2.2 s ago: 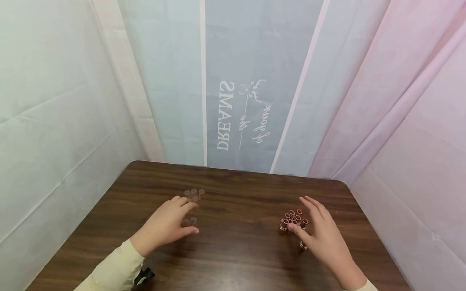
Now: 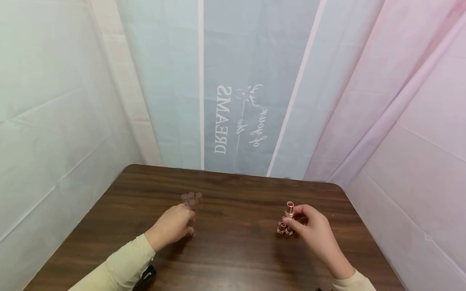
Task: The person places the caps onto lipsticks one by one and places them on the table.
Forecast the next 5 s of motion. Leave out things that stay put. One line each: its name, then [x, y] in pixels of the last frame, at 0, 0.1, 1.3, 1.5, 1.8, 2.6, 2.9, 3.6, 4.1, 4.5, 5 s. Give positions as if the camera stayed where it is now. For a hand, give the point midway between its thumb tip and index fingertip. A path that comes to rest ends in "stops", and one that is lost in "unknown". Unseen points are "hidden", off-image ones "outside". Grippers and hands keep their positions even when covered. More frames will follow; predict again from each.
red and gold lipstick: [289, 209] [280, 204] [243, 207] [241, 209] [240, 211] [242, 212] [241, 213] [242, 209] [245, 208] [229, 190] [222, 190]
clear lipstick cap: hidden hidden [195, 230] [206, 209] [225, 197] [242, 205] [242, 207] [243, 203] [247, 202] [231, 186] [223, 185]
left hand: [193, 232] [193, 232] [199, 225] [211, 209] [229, 195] [246, 207] [246, 209] [238, 207] [204, 213] [192, 207] [188, 214]
right hand: [290, 220] [280, 216] [243, 218] [242, 220] [240, 222] [241, 221] [241, 221] [241, 219] [243, 217] [227, 199] [221, 198]

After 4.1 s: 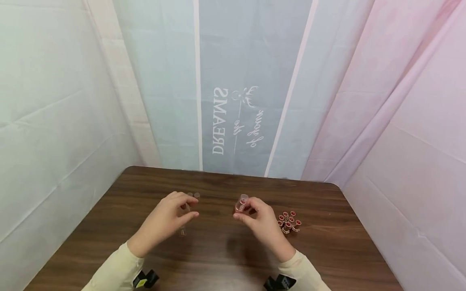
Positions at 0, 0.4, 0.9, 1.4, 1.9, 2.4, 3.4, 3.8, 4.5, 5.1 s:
red and gold lipstick: [240, 206] [225, 189] [219, 189] [215, 192] stops
clear lipstick cap: [242, 200] [227, 185] [221, 185] [215, 188] stops
red and gold lipstick: [296, 226] [296, 226] [296, 226] [296, 226] [296, 226] [296, 226] [296, 226] [296, 226] [297, 226] [310, 208]
left hand: [200, 212] [189, 206] [185, 214] [185, 218] [183, 218] [185, 221] [184, 231] stops
right hand: [238, 216] [224, 198] [219, 198] [216, 199] [226, 188] [258, 204] [314, 200] [308, 226] [300, 234] [310, 214]

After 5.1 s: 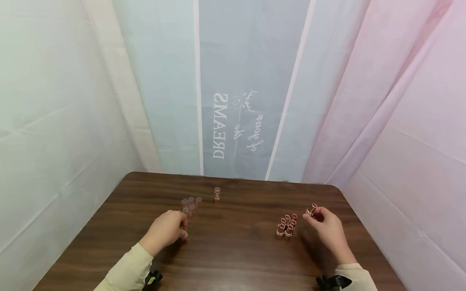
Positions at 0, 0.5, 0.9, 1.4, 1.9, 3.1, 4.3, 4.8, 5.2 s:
red and gold lipstick: [311, 210] [270, 190] [242, 205] [240, 205] [235, 209] [237, 212] [245, 201] [231, 189] [229, 194]
clear lipstick cap: hidden hidden hidden [196, 216] [226, 195] [238, 206] [247, 197] [233, 185] [231, 189]
left hand: [188, 235] [188, 235] [188, 236] [200, 216] [230, 190] [242, 206] [203, 221] [199, 219] [195, 216]
right hand: [311, 217] [270, 201] [242, 217] [241, 215] [236, 218] [236, 218] [244, 208] [231, 198] [231, 201]

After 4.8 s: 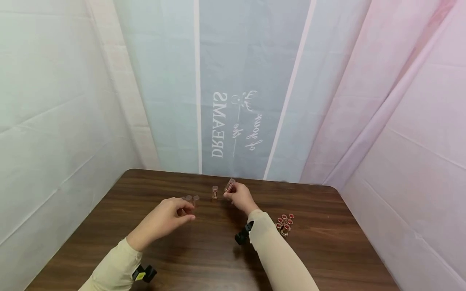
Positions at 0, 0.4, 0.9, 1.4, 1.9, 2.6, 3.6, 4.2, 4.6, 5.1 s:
red and gold lipstick: [291, 217] [291, 217] [291, 217] [291, 217] [291, 217] [291, 217] [291, 217] [289, 221] [295, 212] [280, 201]
left hand: [197, 217] [192, 214] [190, 215] [184, 212] [185, 211] [179, 207] [178, 215] [178, 215] [178, 212] [182, 213]
right hand: [228, 196] [228, 199] [226, 201] [235, 185] [274, 195] [292, 201] [297, 219] [292, 226] [298, 219] [282, 208]

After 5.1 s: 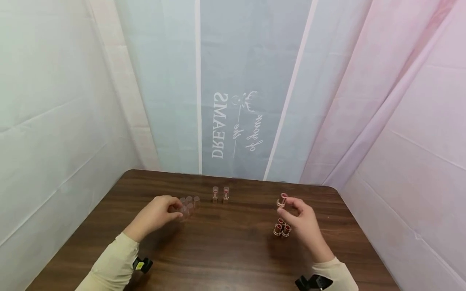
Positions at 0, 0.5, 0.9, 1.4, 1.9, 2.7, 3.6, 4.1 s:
red and gold lipstick: [282, 200] [239, 208] [227, 214] [223, 217] [223, 218] [226, 219] [231, 218] [241, 202]
clear lipstick cap: [181, 217] [184, 220] [192, 217] [210, 203] [223, 210] [226, 213] [232, 212] [244, 197]
left hand: [183, 214] [186, 216] [196, 214] [213, 199] [227, 205] [230, 212] [199, 211] [191, 210]
right hand: [283, 208] [240, 218] [229, 225] [226, 228] [225, 228] [226, 225] [231, 229] [242, 210]

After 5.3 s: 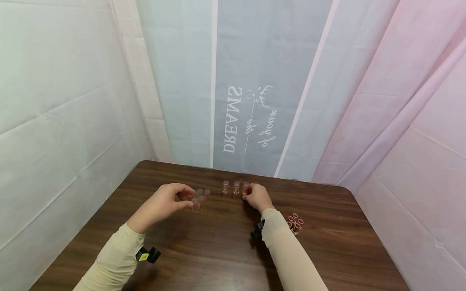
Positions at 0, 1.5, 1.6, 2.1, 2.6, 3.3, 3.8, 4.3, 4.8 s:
red and gold lipstick: [299, 224] [299, 224] [299, 224] [299, 224] [299, 224] [300, 225] [300, 221] [302, 192] [258, 211]
right hand: [248, 196] [300, 203] [302, 202] [308, 201] [309, 210] [303, 232] [303, 230] [305, 201] [261, 220]

